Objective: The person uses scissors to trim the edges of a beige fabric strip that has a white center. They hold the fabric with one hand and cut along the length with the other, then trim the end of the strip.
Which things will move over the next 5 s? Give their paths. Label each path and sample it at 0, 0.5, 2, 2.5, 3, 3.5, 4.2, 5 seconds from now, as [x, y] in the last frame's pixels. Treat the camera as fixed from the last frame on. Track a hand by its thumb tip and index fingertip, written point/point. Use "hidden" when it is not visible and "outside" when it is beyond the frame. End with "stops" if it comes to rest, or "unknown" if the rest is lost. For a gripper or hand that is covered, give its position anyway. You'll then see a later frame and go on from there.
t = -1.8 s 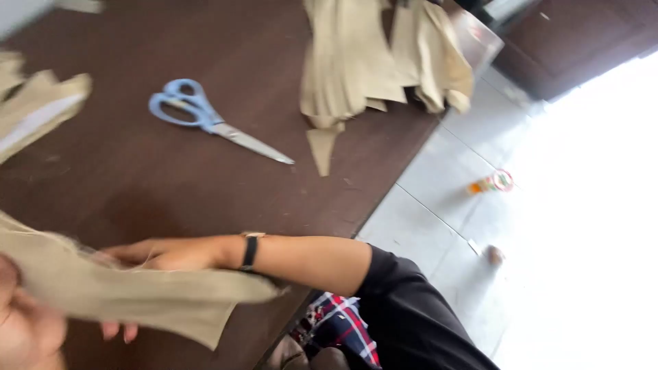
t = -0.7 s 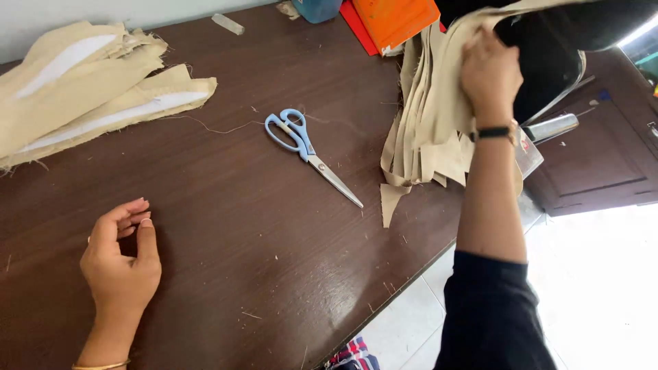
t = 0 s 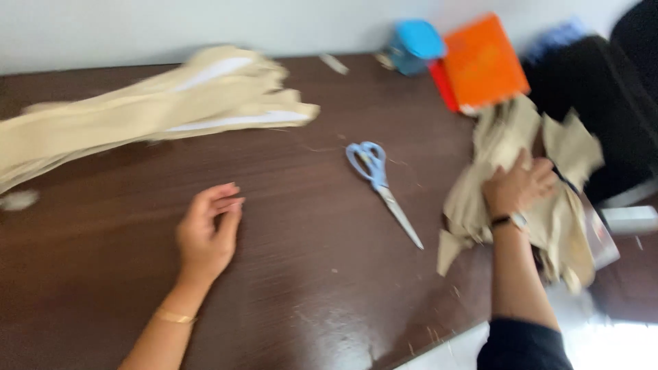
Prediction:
beige fabric strip with white center: [113, 115] [113, 115] [218, 156] [223, 164] [176, 156] [182, 185] [301, 232] [208, 165]
left hand: [236, 205]/[233, 188] [221, 194]/[220, 182] [235, 178]/[187, 163] [248, 182]/[232, 164] [223, 181]/[202, 160] [236, 198]/[218, 163] [305, 257]/[311, 243] [267, 204]/[264, 164]
right hand: [496, 167]/[518, 153] [255, 116]/[251, 86] [332, 193]/[335, 192] [318, 229]/[299, 219] [318, 216]/[324, 189] [355, 182]/[363, 173] [406, 151]/[427, 129] [306, 232]/[303, 233]

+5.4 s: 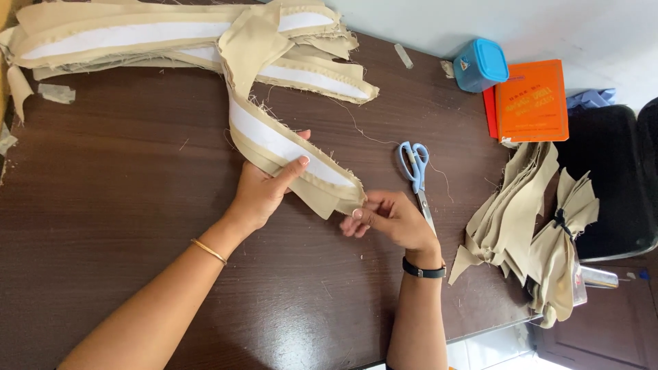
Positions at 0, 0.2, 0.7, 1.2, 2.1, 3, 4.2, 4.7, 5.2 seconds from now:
beige fabric strip with white center: [250, 125] [248, 125] [227, 119] [234, 115] [273, 141] [294, 160] [286, 183] [286, 177] [288, 176]
blue-handled scissors: [421, 193] [421, 193] [421, 197] [383, 210] [401, 276] [405, 356] outside [354, 360] [356, 356]
left hand: [305, 160]/[299, 138] [319, 180]/[320, 148] [314, 171]/[314, 148] [311, 182]/[307, 166] [348, 237]/[337, 243] [358, 258]/[337, 282] [339, 299]/[363, 274] [339, 294]/[365, 267] [340, 294]/[365, 267]
right hand: [352, 210]/[345, 210] [345, 190]/[344, 198] [370, 175]/[394, 157] [357, 228]/[367, 219] [397, 318]/[408, 310] outside outside outside outside

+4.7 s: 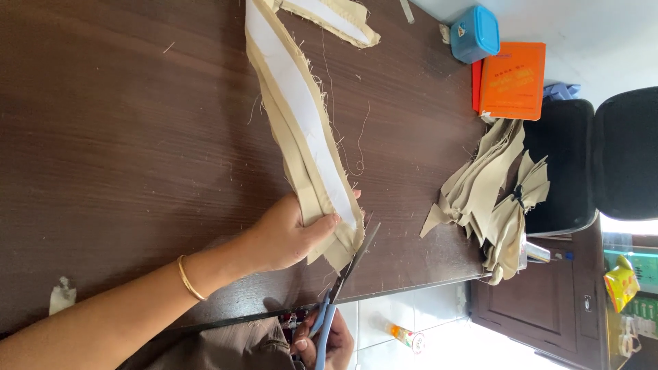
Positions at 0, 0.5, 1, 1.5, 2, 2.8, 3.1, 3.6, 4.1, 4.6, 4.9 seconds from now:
beige fabric strip with white center: [291, 92] [294, 91] [296, 90] [301, 88] [308, 91] [323, 104] [323, 103] [323, 104] [326, 105] [330, 109] [329, 110]
left hand: [336, 217]/[361, 198] [337, 218]/[361, 197] [336, 217]/[360, 208] [334, 217]/[359, 199] [333, 217]/[358, 203] [330, 233]/[358, 216] stops
right hand: [297, 335]/[306, 327] [296, 329]/[307, 332] [295, 328]/[307, 342] [297, 329]/[311, 342] [297, 336]/[314, 347] [313, 349]/[321, 337] [310, 335]/[321, 338] [308, 334]/[319, 337] [308, 333]/[321, 342] [310, 345]/[317, 342] [309, 342]/[315, 339]

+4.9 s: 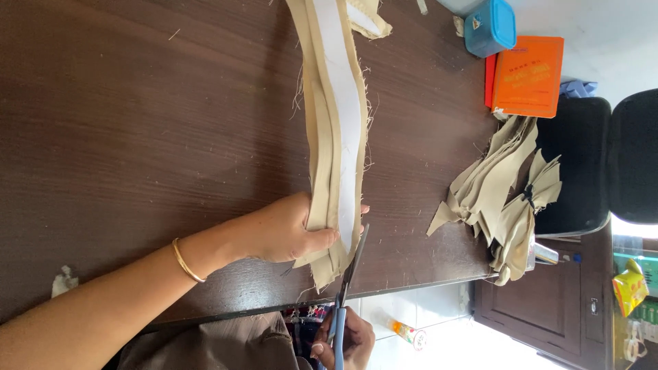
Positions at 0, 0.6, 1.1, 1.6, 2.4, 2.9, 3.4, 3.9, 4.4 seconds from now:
beige fabric strip with white center: [339, 103] [339, 104] [342, 141] [332, 176] [336, 164] [343, 165] [344, 162] [357, 179] [360, 184]
blue-handled scissors: [342, 294] [339, 291] [394, 280] [361, 293] [339, 310] [339, 302] [340, 311] [340, 309] [338, 304]
left hand: [337, 233]/[369, 210] [336, 232]/[368, 209] [345, 267]/[372, 252] [339, 188]/[333, 199] [339, 225]/[348, 187] [341, 232]/[354, 204] [343, 236]/[357, 202] [354, 250]/[371, 222] [354, 256]/[375, 227]
right hand: [312, 339]/[318, 336] [309, 324]/[319, 336] [331, 312]/[345, 295] [306, 321]/[323, 315] outside/[321, 347] [301, 357]/[322, 344] [306, 358]/[323, 351] [309, 353]/[324, 350] [304, 342]/[322, 349]

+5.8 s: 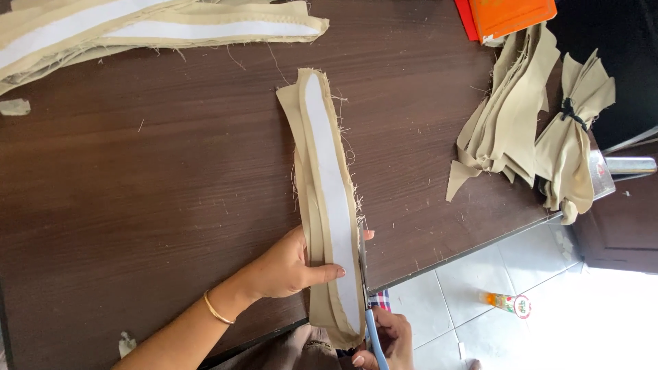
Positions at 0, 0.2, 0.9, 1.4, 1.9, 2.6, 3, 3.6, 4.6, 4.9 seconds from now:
beige fabric strip with white center: [329, 200] [328, 199] [328, 195] [328, 200] [329, 199] [325, 193] [317, 196] [324, 199] [311, 201] [308, 184]
left hand: [348, 271]/[367, 236] [345, 269]/[365, 229] [344, 271]/[360, 219] [343, 271]/[360, 219] [341, 273]/[358, 216] [341, 270]/[356, 208] [339, 268]/[350, 205] [341, 273]/[355, 212] [319, 214]/[327, 194] [319, 218]/[336, 191]
right hand: [350, 353]/[361, 345] [343, 348]/[360, 342] [350, 360]/[357, 345] [337, 348]/[353, 339] [344, 355]/[357, 345] [352, 355]/[351, 329] [346, 348]/[361, 336] [344, 335]/[360, 329] [346, 361]/[347, 347] [352, 343]/[353, 337]

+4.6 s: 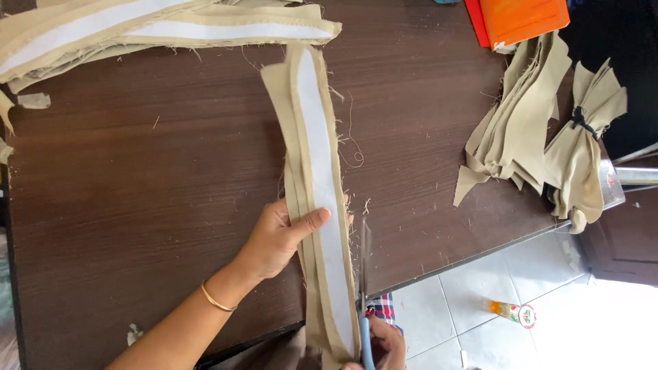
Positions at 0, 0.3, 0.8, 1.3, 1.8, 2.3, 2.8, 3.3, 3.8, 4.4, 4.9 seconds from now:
beige fabric strip with white center: [319, 200] [317, 184] [321, 183] [317, 181] [318, 183] [326, 195] [331, 199] [334, 203] [341, 210] [343, 212] [340, 217]
blue-handled scissors: [363, 305] [364, 309] [360, 306] [361, 302] [359, 309] [360, 297] [366, 306] [362, 296] [365, 296] [366, 294] [361, 289]
left hand: [326, 214]/[335, 194] [327, 218]/[344, 191] [330, 222]/[340, 206] [326, 216]/[337, 207] [327, 218]/[337, 201] [336, 227]/[346, 209] [338, 231]/[349, 213] [341, 234]/[353, 222] [348, 240]/[357, 234] [350, 244]/[359, 235] [342, 235]/[353, 224]
right hand: [349, 361]/[349, 347] [354, 345]/[355, 338] [341, 361]/[362, 350] [344, 362]/[354, 353] outside/[352, 358] [344, 355]/[370, 345] [361, 367]/[371, 356] [341, 348]/[364, 343] [345, 354]/[365, 342] [342, 346]/[365, 339] [328, 328]/[356, 340]

